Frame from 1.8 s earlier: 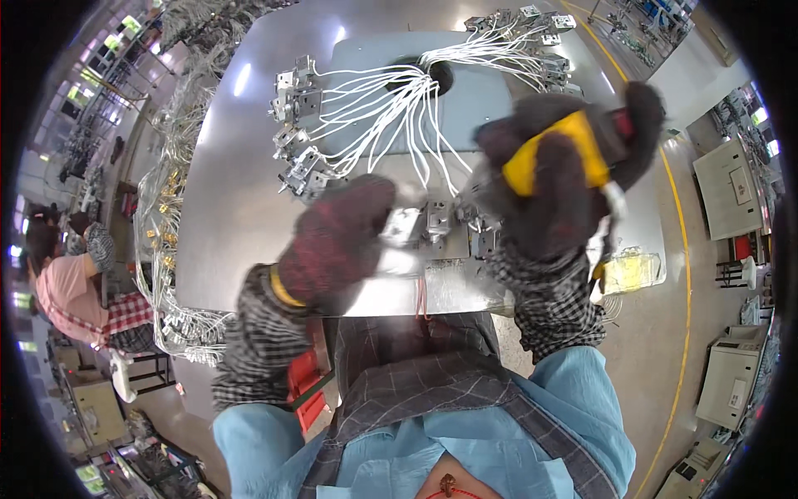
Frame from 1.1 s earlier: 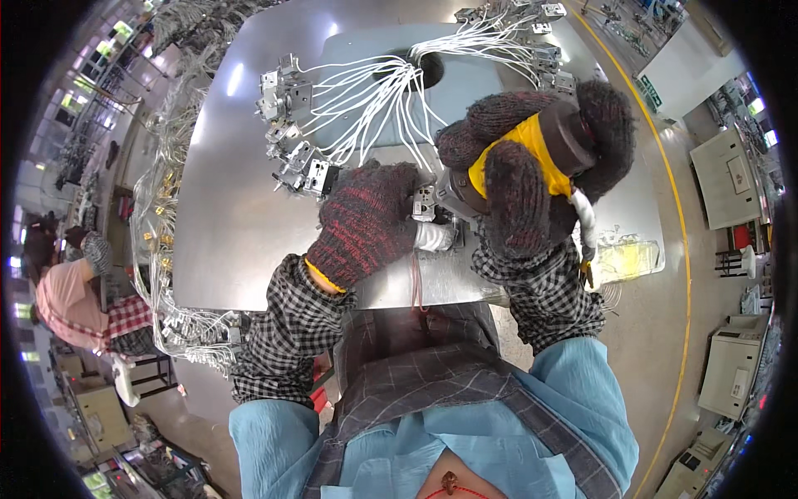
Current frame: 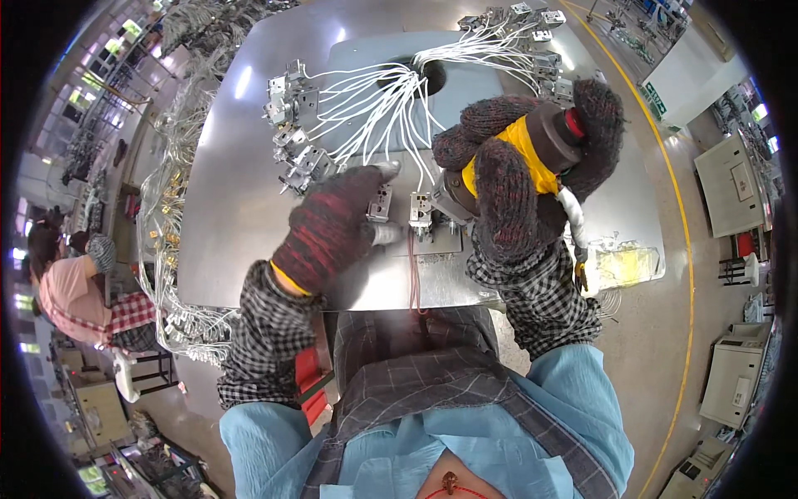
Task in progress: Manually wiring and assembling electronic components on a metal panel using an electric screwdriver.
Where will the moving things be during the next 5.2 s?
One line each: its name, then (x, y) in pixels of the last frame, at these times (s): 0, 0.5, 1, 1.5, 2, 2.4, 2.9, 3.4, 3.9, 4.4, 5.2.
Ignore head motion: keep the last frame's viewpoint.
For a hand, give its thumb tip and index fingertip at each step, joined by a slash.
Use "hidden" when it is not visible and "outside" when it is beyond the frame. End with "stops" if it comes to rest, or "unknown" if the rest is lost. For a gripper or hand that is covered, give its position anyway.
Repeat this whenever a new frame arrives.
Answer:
electric screwdriver with yellow tape: (511, 156) (549, 153) (498, 164) (503, 156) (500, 163) (519, 143) (533, 151) (566, 141) (492, 144) (540, 127) (497, 161)
metal thermostat with white lead: (380, 203) (417, 205) (419, 212) (424, 216) (424, 216) (424, 216) (424, 216) hidden hidden hidden hidden
metal thermostat with white lead: hidden hidden hidden (362, 196) (374, 174) (395, 191) (422, 210) (447, 209) (437, 213) hidden hidden
left hand: (393, 227)/(393, 171) (438, 242)/(422, 185) (446, 241)/(422, 191) (326, 111)/(304, 60) (392, 204)/(386, 168) (419, 228)/(410, 175) (435, 244)/(426, 189) (468, 250)/(447, 194) (466, 252)/(443, 190) (432, 236)/(418, 181) (444, 239)/(410, 198)
right hand: (536, 148)/(575, 84) (588, 137)/(650, 92) (491, 154)/(593, 81) (528, 134)/(492, 129) (450, 162)/(488, 126) (585, 117)/(576, 78) (557, 133)/(627, 80) (594, 113)/(651, 76) (460, 155)/(489, 80) (527, 97)/(582, 41) (507, 146)/(611, 77)

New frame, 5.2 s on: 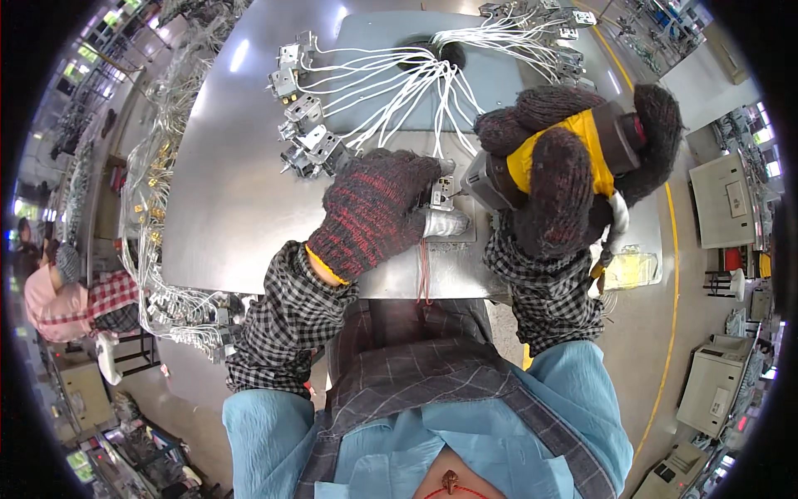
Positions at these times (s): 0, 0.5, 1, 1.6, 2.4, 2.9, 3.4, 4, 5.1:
electric screwdriver with yellow tape: (551, 153) (555, 149) (575, 151) (556, 151) (598, 140) (572, 144) (551, 153) (548, 148) (589, 148)
metal thermostat with white lead: hidden (408, 185) (447, 191) (447, 198) (447, 198) (447, 198) hidden hidden hidden
metal thermostat with white lead: hidden hidden hidden (383, 188) (426, 181) (438, 189) (448, 191) stops
metal thermostat with white lead: hidden hidden hidden hidden hidden hidden hidden (382, 189) (431, 192)
left hand: (459, 226)/(423, 180) (438, 224)/(427, 155) (454, 229)/(440, 172) (335, 169)/(343, 125) (456, 218)/(441, 149) (453, 229)/(440, 166) (440, 217)/(434, 147) (393, 215)/(389, 155) (456, 235)/(425, 171)
right hand: (574, 141)/(664, 93) (580, 114)/(648, 75) (604, 140)/(677, 106) (558, 141)/(653, 91) (647, 131)/(697, 105) (621, 133)/(675, 103) (572, 135)/(659, 95) (567, 136)/(661, 96) (612, 122)/(676, 92)

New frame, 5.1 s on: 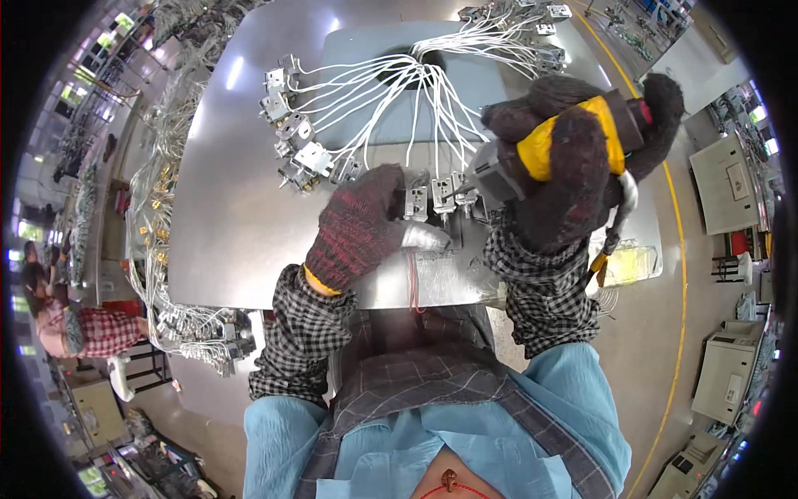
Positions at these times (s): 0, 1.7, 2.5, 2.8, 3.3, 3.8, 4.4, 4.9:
electric screwdriver with yellow tape: (557, 146) (528, 165) (558, 125) (530, 143) (539, 147) (514, 154) (521, 162) (546, 142)
metal thermostat with white lead: hidden (356, 167) (417, 202) (425, 203) (423, 203) (426, 207) (419, 209) (419, 209)
left hand: (442, 242)/(411, 182) (404, 186)/(375, 147) (433, 238)/(422, 166) (441, 239)/(423, 169) (449, 243)/(426, 173) (423, 222)/(423, 179) (403, 220)/(399, 183) (414, 240)/(414, 191)
right hand: (574, 116)/(649, 75) (540, 141)/(599, 94) (552, 91)/(605, 24) (536, 107)/(616, 54) (549, 115)/(634, 64) (505, 143)/(600, 60) (546, 143)/(578, 93) (568, 116)/(637, 69)

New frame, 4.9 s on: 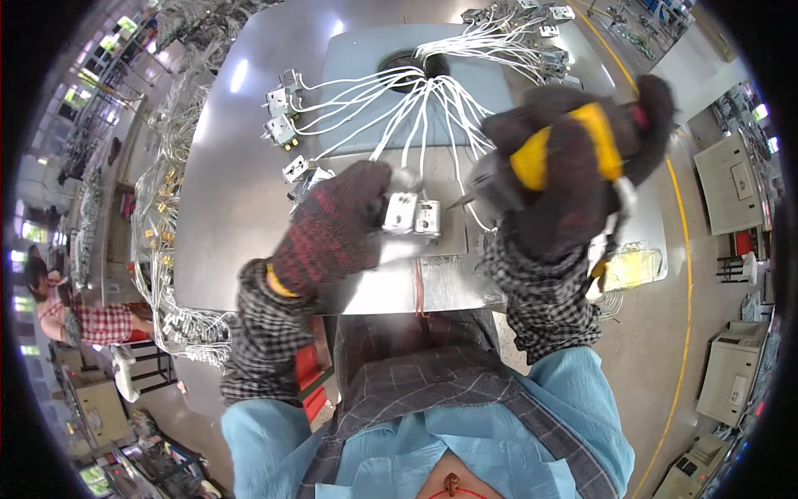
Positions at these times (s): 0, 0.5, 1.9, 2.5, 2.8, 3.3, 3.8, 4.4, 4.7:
electric screwdriver with yellow tape: (555, 152) (548, 168) (524, 168) (587, 153) (559, 156) (516, 169) (551, 152) (546, 160) (526, 170)
metal thermostat with white lead: (400, 212) (431, 209) (432, 214) hidden hidden hidden hidden hidden hidden
metal thermostat with white lead: hidden hidden (379, 206) (441, 206) (427, 207) (456, 227) stops
metal thermostat with white lead: hidden hidden hidden (327, 203) (327, 203) (368, 198) (413, 194) (430, 208) (431, 210)
metal thermostat with white lead: (295, 168) (295, 168) (295, 168) (295, 168) (295, 168) (295, 168) (295, 168) (295, 168) (334, 175)
left hand: (422, 245)/(422, 197) (449, 241)/(424, 188) (365, 194)/(356, 157) (470, 249)/(458, 170) (450, 252)/(430, 180) (424, 234)/(414, 151) (427, 225)/(420, 169) (445, 241)/(423, 188) (419, 226)/(400, 145)
right hand: (578, 128)/(646, 80) (559, 137)/(646, 88) (507, 155)/(581, 98) (620, 132)/(670, 92) (575, 132)/(649, 86) (488, 162)/(608, 81) (590, 124)/(649, 76) (534, 146)/(628, 88) (489, 158)/(540, 93)

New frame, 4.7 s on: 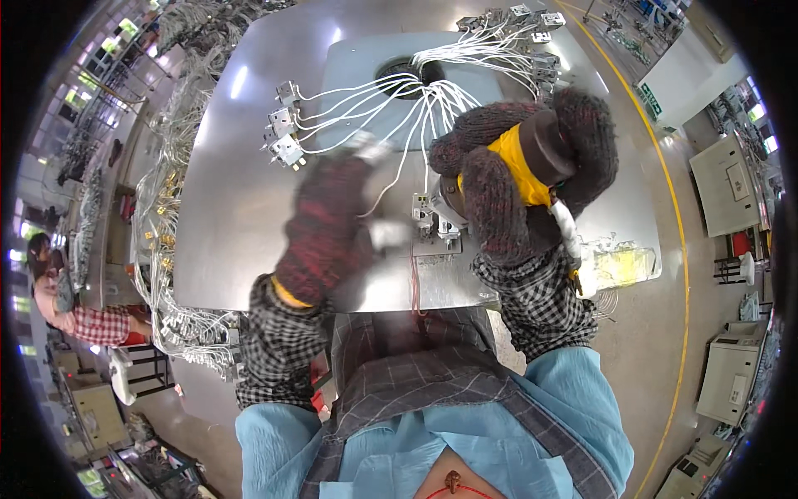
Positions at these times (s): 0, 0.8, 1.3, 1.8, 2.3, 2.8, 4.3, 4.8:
electric screwdriver with yellow tape: (509, 165) (594, 152) (516, 162) (510, 164) (584, 149) (554, 149) (505, 173) (589, 148)
metal thermostat with white lead: (357, 192) (452, 205) (425, 207) (425, 210) hidden hidden hidden hidden
metal thermostat with white lead: hidden hidden hidden (366, 225) (410, 200) (412, 207) (429, 212) (429, 212)
metal thermostat with white lead: (288, 150) (288, 150) (288, 150) (288, 150) (288, 150) (288, 150) (375, 199) (390, 191)
left hand: (412, 226)/(393, 148) (465, 239)/(457, 173) (442, 242)/(417, 187) (382, 246)/(371, 198) (424, 226)/(407, 171) (437, 239)/(419, 181) (401, 225)/(394, 175) (427, 216)/(415, 164)
right hand: (473, 154)/(520, 91) (634, 124)/(688, 104) (515, 147)/(612, 84) (517, 150)/(611, 82) (593, 129)/(622, 89) (594, 120)/(650, 88) (496, 152)/(601, 81) (614, 123)/(679, 96)

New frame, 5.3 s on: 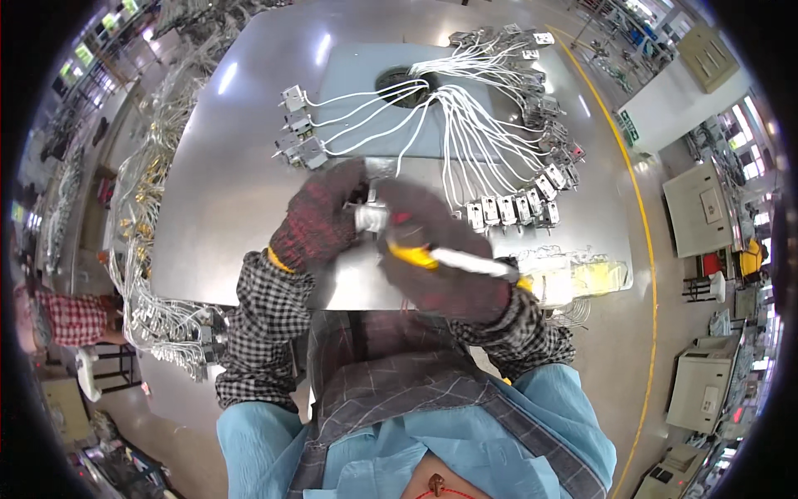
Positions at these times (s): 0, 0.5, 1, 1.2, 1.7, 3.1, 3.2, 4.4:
electric screwdriver with yellow tape: (409, 243) (568, 193) (540, 166) (534, 167) (516, 170) (536, 164) (532, 165) (503, 173)
metal thermostat with white lead: (372, 200) (411, 194) (423, 205) (426, 208) (426, 210) hidden hidden hidden
metal thermostat with white lead: (312, 152) (312, 152) (312, 152) (312, 152) (312, 152) (435, 199) (434, 199) (446, 209)
metal thermostat with white lead: (289, 147) (289, 147) (289, 147) (289, 147) (289, 147) (289, 147) (289, 147) (351, 205)
left hand: (391, 223)/(382, 171) (418, 225)/(409, 174) (438, 245)/(416, 192) (437, 244)/(418, 194) (435, 246)/(416, 192) (442, 246)/(415, 191) (442, 247)/(415, 193) (335, 229)/(333, 180)
right hand: (405, 273)/(395, 189) (561, 168)/(592, 131) (590, 152)/(637, 105) (589, 160)/(621, 108) (534, 159)/(615, 111) (550, 140)/(617, 104) (546, 139)/(616, 105) (459, 193)/(514, 120)

